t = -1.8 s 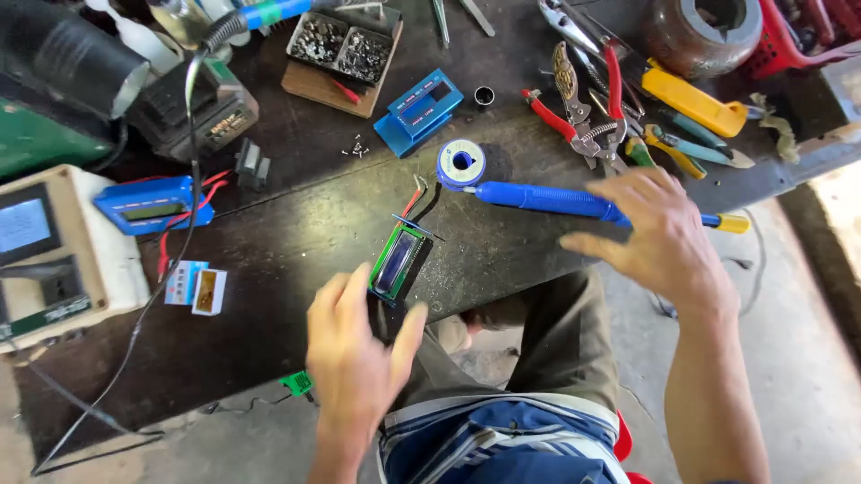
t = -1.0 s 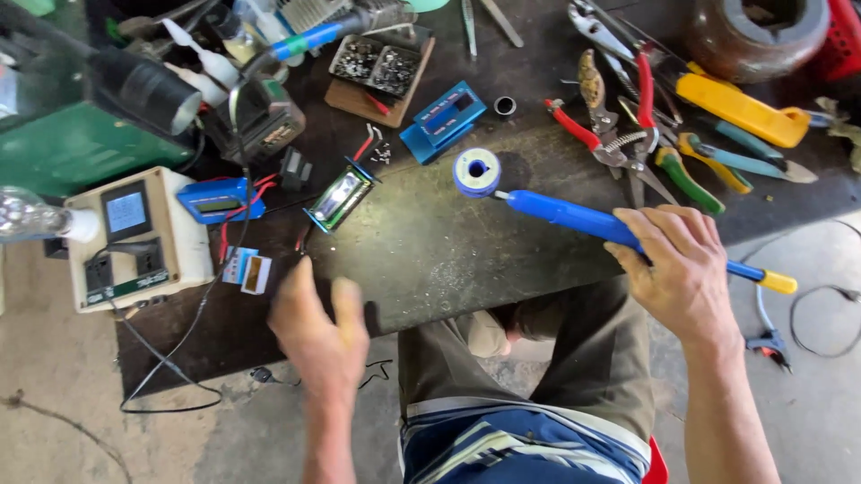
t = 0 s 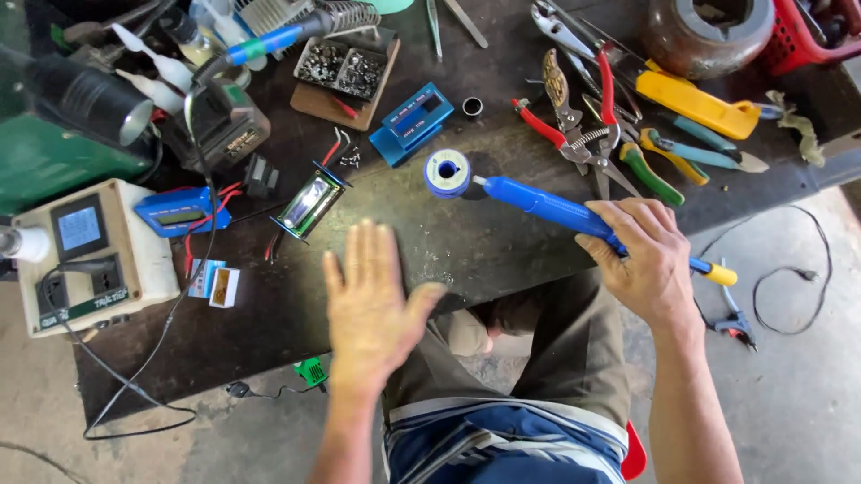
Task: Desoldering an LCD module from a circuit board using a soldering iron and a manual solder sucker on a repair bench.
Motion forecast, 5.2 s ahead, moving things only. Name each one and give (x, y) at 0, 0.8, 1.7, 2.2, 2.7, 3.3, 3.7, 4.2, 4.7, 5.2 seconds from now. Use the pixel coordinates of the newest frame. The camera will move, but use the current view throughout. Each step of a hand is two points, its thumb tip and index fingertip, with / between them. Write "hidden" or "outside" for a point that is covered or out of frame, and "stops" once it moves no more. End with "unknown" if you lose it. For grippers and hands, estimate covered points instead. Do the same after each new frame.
blue solder sucker barrel: (541, 203) (367, 291) (348, 284) (361, 271) (347, 272) (313, 276) (350, 294) (320, 259) (305, 265) (323, 244)
solder sucker plunger with yellow knob: (652, 250) (493, 270) (515, 233) (559, 220) (584, 220) (589, 237) (563, 264) (567, 263) (575, 266) (567, 321)
left hand: (440, 284)/(385, 226) (376, 285)/(380, 268) (383, 291)/(365, 263) (375, 274)/(372, 278) (363, 272)/(363, 247) (333, 288)/(308, 262) (358, 286)/(372, 282) (297, 252)/(326, 242) (282, 255)/(315, 246) (298, 242)/(330, 232)
right hand: (577, 238)/(591, 203) (448, 282)/(448, 248) (488, 255)/(492, 233) (552, 207)/(541, 211) (562, 207)/(551, 210) (571, 216)/(544, 207) (565, 259)/(537, 237) (551, 270)/(550, 250) (554, 271)/(557, 253) (518, 335)/(518, 297)

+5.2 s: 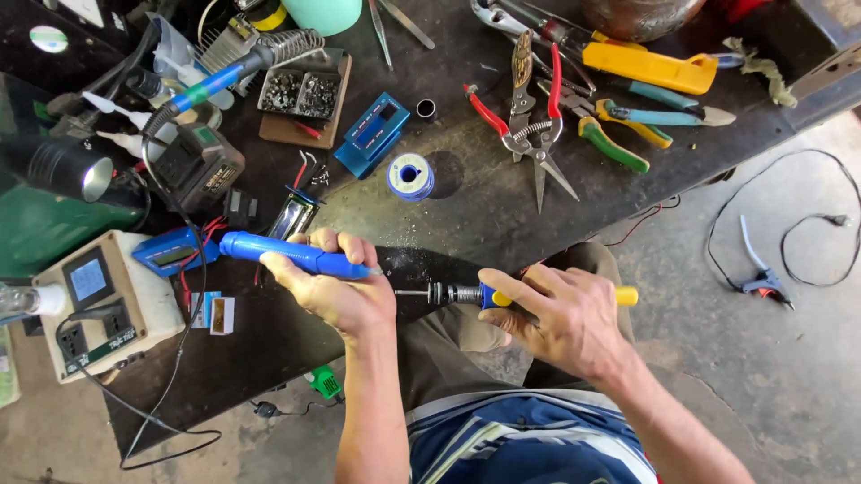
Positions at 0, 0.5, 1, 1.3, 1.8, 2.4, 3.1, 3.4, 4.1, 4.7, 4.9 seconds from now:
blue solder sucker barrel: (296, 255) (312, 254) (317, 254) (321, 256) (304, 249) (350, 249) (298, 213) (294, 213) (252, 298) stops
solder sucker plunger with yellow knob: (518, 294) (510, 294) (504, 296) (501, 299) (511, 313) (509, 331) (520, 330) (532, 280) (463, 241) (453, 237) (456, 235)
left hand: (267, 257)/(298, 243) (280, 252)/(313, 238) (285, 254)/(320, 241) (288, 255)/(322, 241) (283, 258)/(323, 235) (335, 258)/(377, 244) (282, 219)/(316, 210) (312, 228)/(310, 232) (399, 282)/(389, 256) (410, 267)/(399, 248) (416, 259)/(409, 249)
right hand: (486, 315)/(480, 279) (484, 309)/(482, 269) (478, 307)/(477, 270) (475, 313)/(475, 274) (473, 322)/(483, 282) (462, 330)/(466, 296) (455, 306)/(458, 284) (464, 277)/(464, 253) (418, 267)/(418, 241) (412, 248)/(410, 231) (419, 243)/(414, 232)

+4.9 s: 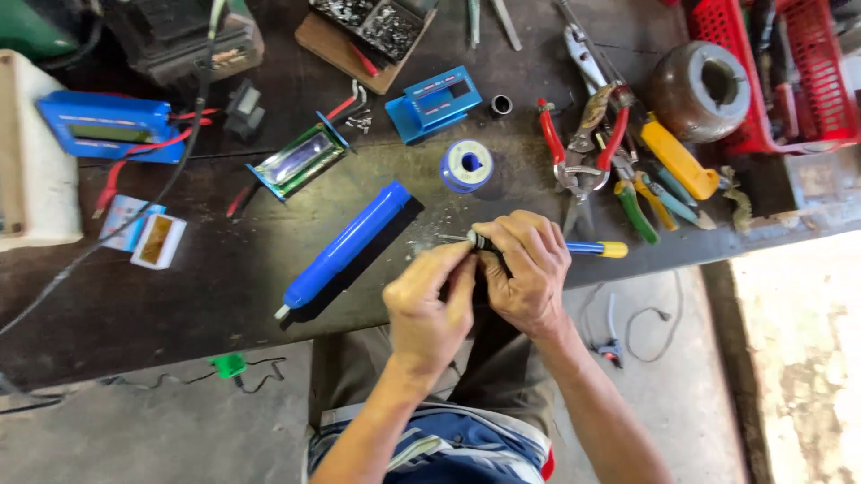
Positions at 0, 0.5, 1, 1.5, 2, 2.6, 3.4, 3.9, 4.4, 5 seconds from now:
solder sucker plunger with yellow knob: (527, 245) (506, 245) (506, 256) (519, 258) (512, 253) (515, 245) (517, 255) (516, 247) (513, 259) (510, 275)
left hand: (474, 255)/(477, 242) (451, 257)/(465, 232) (447, 258)/(451, 258) (447, 253)/(464, 247) (480, 263)/(467, 275) (475, 268)/(472, 250) (471, 272)/(466, 272) (461, 258)/(478, 247) (473, 279)/(474, 252) (471, 268)/(461, 277)
right hand: (480, 239)/(477, 226) (468, 261)/(471, 237) (473, 265)/(471, 246) (486, 275)/(488, 251) (485, 274)/(475, 255) (485, 261)/(477, 244) (476, 277)/(468, 263) (483, 262)/(473, 249) (469, 276)/(480, 252) (477, 283)/(464, 268)

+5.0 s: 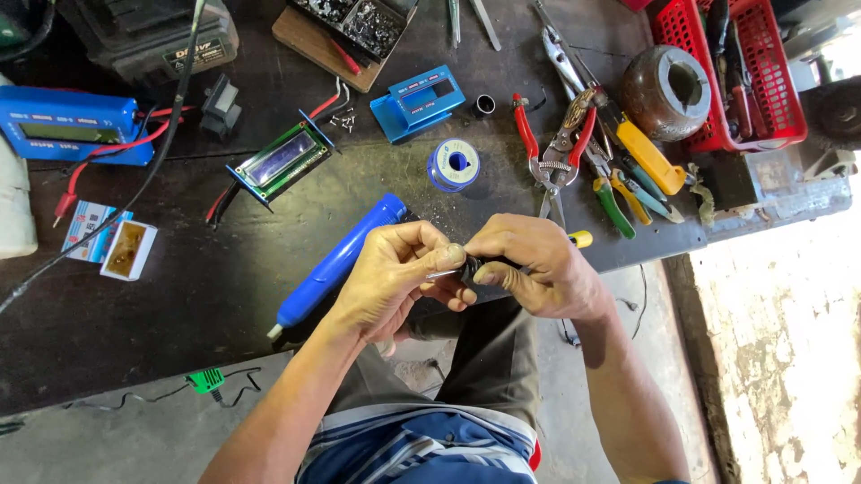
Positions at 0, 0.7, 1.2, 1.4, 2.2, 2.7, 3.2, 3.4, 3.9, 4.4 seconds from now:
blue solder sucker barrel: (336, 262) (336, 262) (336, 262) (336, 262) (336, 262) (341, 245) (341, 265) (333, 280) (345, 298) (349, 280)
solder sucker plunger with yellow knob: (504, 261) (543, 249) (558, 253) (569, 260) (555, 262) (553, 269) (560, 266) (553, 272) (581, 292) (558, 345)
left hand: (464, 256)/(453, 265) (429, 257)/(433, 250) (455, 312)/(433, 244) (475, 353)/(435, 267) (556, 341)/(530, 252) (394, 281)/(340, 238) (377, 286)/(351, 257) (370, 296)/(343, 272) (383, 308)/(362, 295) (404, 282)/(373, 264)
right hand: (472, 269)/(458, 255) (482, 246)/(486, 233) (500, 242)/(507, 228) (513, 245)/(524, 231) (561, 245)/(548, 238) (558, 251)/(540, 237) (492, 255)/(509, 228) (516, 292)/(559, 230) (594, 303)/(567, 277) (586, 348)/(534, 350)

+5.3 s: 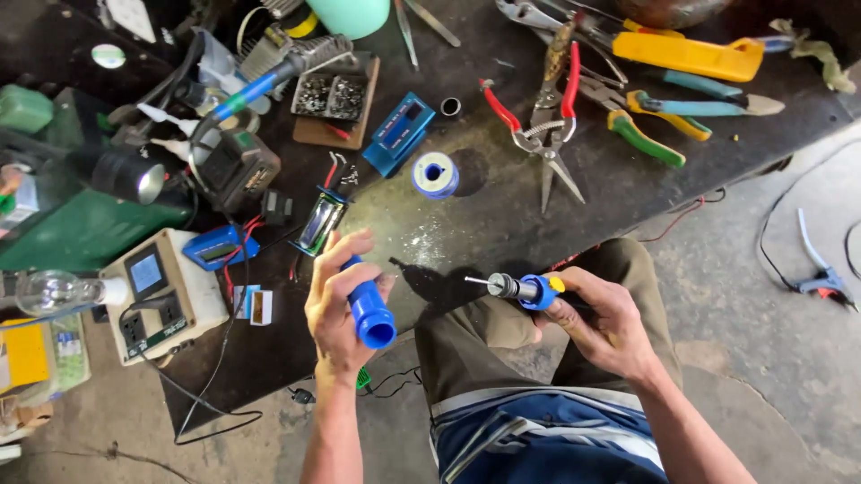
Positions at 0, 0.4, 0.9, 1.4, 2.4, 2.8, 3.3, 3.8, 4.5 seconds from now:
blue solder sucker barrel: (366, 302) (320, 294) (310, 303) (326, 352) (350, 352) (341, 357) (369, 360) (352, 388) (372, 410)
solder sucker plunger with yellow knob: (538, 290) (563, 284) (588, 276) (523, 295) (508, 344) (501, 328) (519, 313) (499, 328) (495, 344)
left hand: (392, 274)/(380, 270) (305, 295)/(344, 273) (336, 285)/(343, 287) (334, 317)/(340, 320) (365, 328)/(384, 318) (372, 320)/(368, 313) (400, 353)/(382, 335) (385, 388)/(354, 373) (384, 362)/(396, 379)
right hand: (545, 301)/(536, 291) (569, 298)/(557, 281) (595, 289)/(585, 269) (532, 309)/(531, 288) (519, 354)/(498, 337) (509, 342)/(497, 322) (525, 324)/(508, 310) (499, 337)/(484, 322) (506, 352)/(489, 335)

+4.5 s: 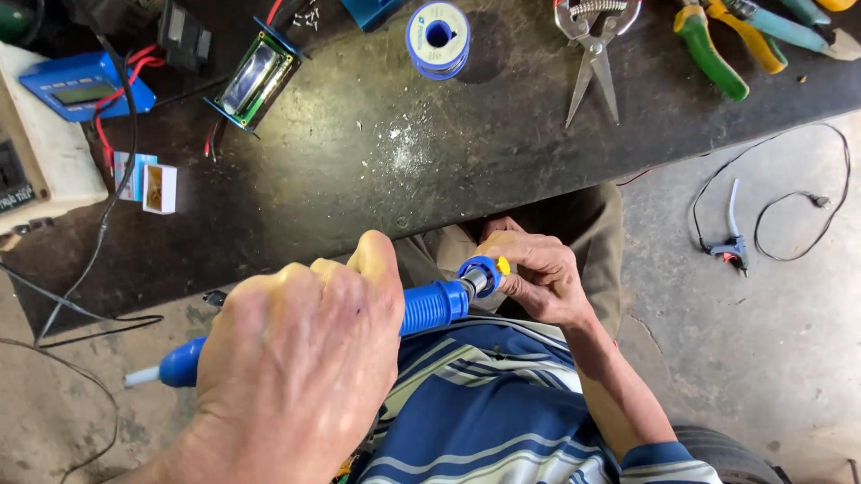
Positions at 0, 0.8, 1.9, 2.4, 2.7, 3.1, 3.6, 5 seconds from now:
blue solder sucker barrel: (316, 335) (316, 324) (347, 300) (360, 296) (366, 288) (374, 310) (403, 320) (325, 420)
solder sucker plunger with yellow knob: (484, 276) (491, 299) (508, 274) (506, 278) (507, 276) (496, 319) (488, 322) (305, 334)
left hand: (346, 285)/(363, 309) (371, 264)/(371, 297) (394, 317)/(368, 295) (401, 298)/(386, 293) (400, 284)/(393, 288) (441, 274)/(409, 307) (425, 336)/(410, 313) (322, 369)/(347, 416)
right hand: (498, 288)/(476, 264) (496, 288)/(464, 290) (475, 283)/(473, 264) (480, 284)/(473, 271) (485, 278)/(480, 265) (471, 335)/(491, 332) (487, 329)/(498, 313) (443, 300)/(440, 295)

